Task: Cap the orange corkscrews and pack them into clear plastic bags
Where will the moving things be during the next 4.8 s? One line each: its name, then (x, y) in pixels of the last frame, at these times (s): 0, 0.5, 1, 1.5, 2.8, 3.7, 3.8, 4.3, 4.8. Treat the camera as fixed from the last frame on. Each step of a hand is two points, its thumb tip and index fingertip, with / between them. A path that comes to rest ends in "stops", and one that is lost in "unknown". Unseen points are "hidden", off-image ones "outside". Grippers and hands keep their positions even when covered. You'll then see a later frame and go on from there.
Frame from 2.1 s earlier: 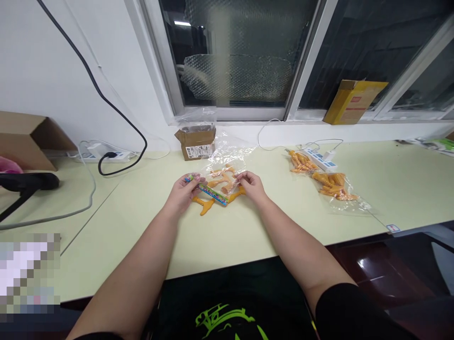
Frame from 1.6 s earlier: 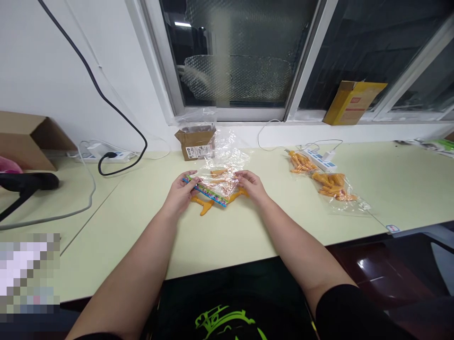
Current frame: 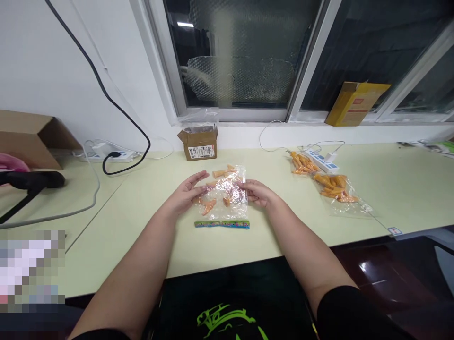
clear plastic bag with colorful header: (223, 198) (215, 212) (275, 153) (253, 162) (240, 157) stops
clear plastic bag with colorful header: (304, 162) (304, 162) (304, 162) (304, 162) (304, 162) (255, 180) (253, 181) (246, 180) (230, 173)
left hand: (208, 188)/(207, 175) (206, 186)/(205, 182) (193, 177)/(191, 176) (201, 184)/(198, 182) (206, 191)/(207, 191) (207, 194)/(206, 185) (207, 193)/(206, 185) (207, 190)/(206, 182) (211, 179)/(217, 179)
right hand: (238, 184)/(237, 184) (237, 187)/(230, 190) (284, 162)/(284, 154) (253, 171)/(254, 168) (268, 165)/(272, 158) (276, 177)/(279, 173) (274, 178)/(278, 176) (262, 176)/(266, 177) (253, 169)/(256, 171)

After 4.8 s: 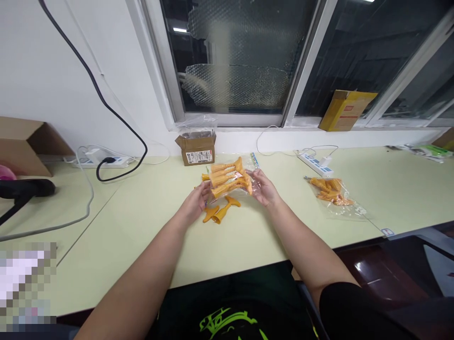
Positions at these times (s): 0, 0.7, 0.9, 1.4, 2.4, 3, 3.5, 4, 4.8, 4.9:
clear plastic bag with colorful header: (230, 178) (227, 187) (227, 178) (224, 172) (215, 165) (226, 181) (225, 188) (228, 182) (224, 182) (223, 183)
left hand: (210, 184)/(216, 184) (220, 175)/(214, 173) (228, 161)/(223, 159) (219, 149)/(217, 146) (190, 174)/(181, 167) (211, 188)/(209, 178) (208, 183)/(209, 180) (203, 183)/(199, 174) (209, 192)/(203, 174) (210, 194)/(206, 176)
right hand: (252, 174)/(255, 175) (243, 186)/(249, 184) (244, 186)/(250, 182) (237, 198)/(237, 181) (253, 176)/(240, 178) (256, 175)/(258, 170) (246, 188)/(244, 187) (257, 175)/(251, 180) (251, 182)/(253, 183) (251, 181)/(252, 182)

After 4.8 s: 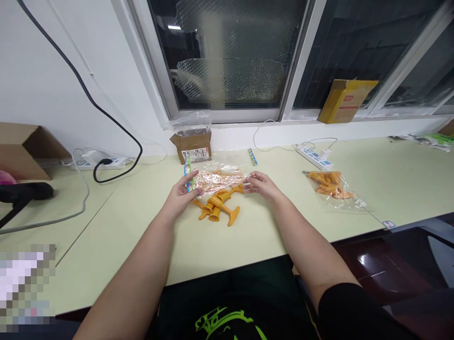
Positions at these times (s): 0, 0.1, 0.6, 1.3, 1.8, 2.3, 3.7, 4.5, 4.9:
clear plastic bag with colorful header: (219, 178) (217, 180) (218, 189) (218, 197) (222, 203) (222, 191) (205, 171) (237, 161) (234, 156)
left hand: (203, 189)/(197, 171) (205, 192)/(201, 173) (197, 195)/(200, 178) (200, 185)/(198, 183) (205, 193)/(205, 182) (205, 191)/(200, 174) (199, 185)/(190, 177) (209, 189)/(204, 178) (213, 195)/(210, 185)
right hand: (246, 178)/(248, 179) (246, 177)/(248, 178) (251, 173)/(248, 173) (248, 179)/(247, 176) (247, 179)/(252, 171) (245, 188)/(248, 175) (245, 189)/(240, 180) (249, 168)/(256, 168) (246, 163)/(252, 158)

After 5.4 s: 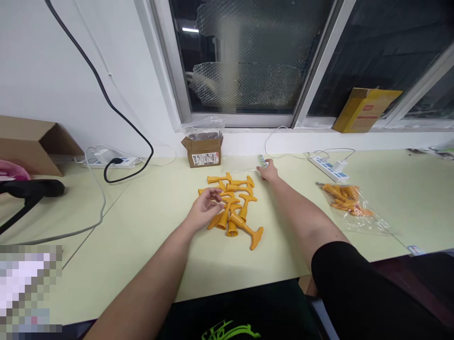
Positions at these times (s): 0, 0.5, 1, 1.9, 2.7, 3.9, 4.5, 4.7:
clear plastic bag with colorful header: (352, 204) (352, 204) (352, 204) (276, 195) (232, 199) (169, 180) (237, 192) (237, 185)
left hand: (222, 204)/(221, 194) (214, 196)/(214, 186) (211, 193)/(212, 185) (218, 198)/(220, 189) (218, 192)/(217, 194) (169, 161)/(169, 166) (208, 179)/(197, 181) (207, 181)/(190, 178)
right hand: (257, 167)/(264, 161) (244, 183)/(242, 181) (305, 189)/(315, 179) (282, 208)/(282, 194) (245, 207)/(242, 195) (250, 218)/(251, 191) (276, 179)/(269, 180) (277, 167)/(260, 172)

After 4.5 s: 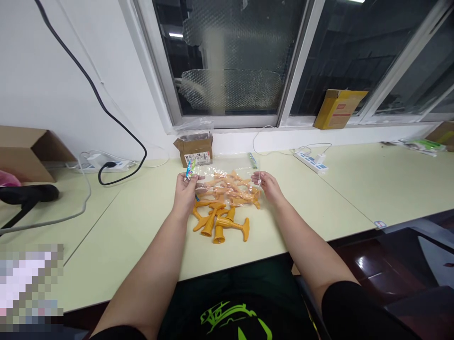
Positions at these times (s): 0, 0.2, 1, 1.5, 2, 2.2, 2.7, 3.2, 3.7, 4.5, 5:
clear plastic bag with colorful header: (224, 182) (223, 176) (227, 180) (229, 178) (229, 179) (228, 177) (228, 185) (222, 185) (221, 179) (221, 169) (223, 181)
left hand: (200, 174)/(190, 177) (198, 177)/(183, 175) (208, 188)/(202, 172) (211, 188)/(210, 181) (207, 189)/(207, 178) (195, 184)/(203, 175) (200, 191)/(203, 178) (193, 176)/(193, 182) (199, 180)/(194, 174) (204, 187)/(194, 170) (224, 189)/(213, 174)
right hand: (260, 172)/(255, 174) (260, 161)/(247, 167) (252, 178)/(256, 173) (253, 176)/(260, 168) (259, 173)/(261, 166) (263, 174)/(258, 170) (258, 174)/(258, 173) (264, 170)/(264, 167) (244, 187)/(247, 171) (251, 178)/(254, 176) (234, 194)/(227, 187)

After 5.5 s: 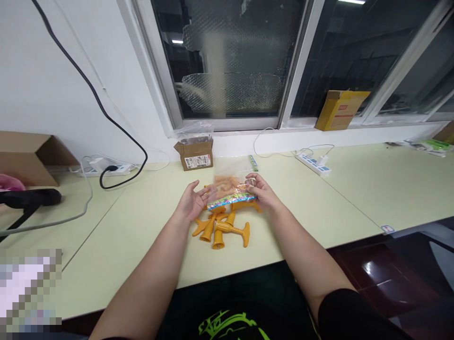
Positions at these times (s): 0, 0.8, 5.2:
clear plastic bag with colorful header: (230, 186) (219, 183) (235, 162)
left hand: (201, 180)/(201, 182) (197, 182)/(185, 182) (205, 210)/(209, 205)

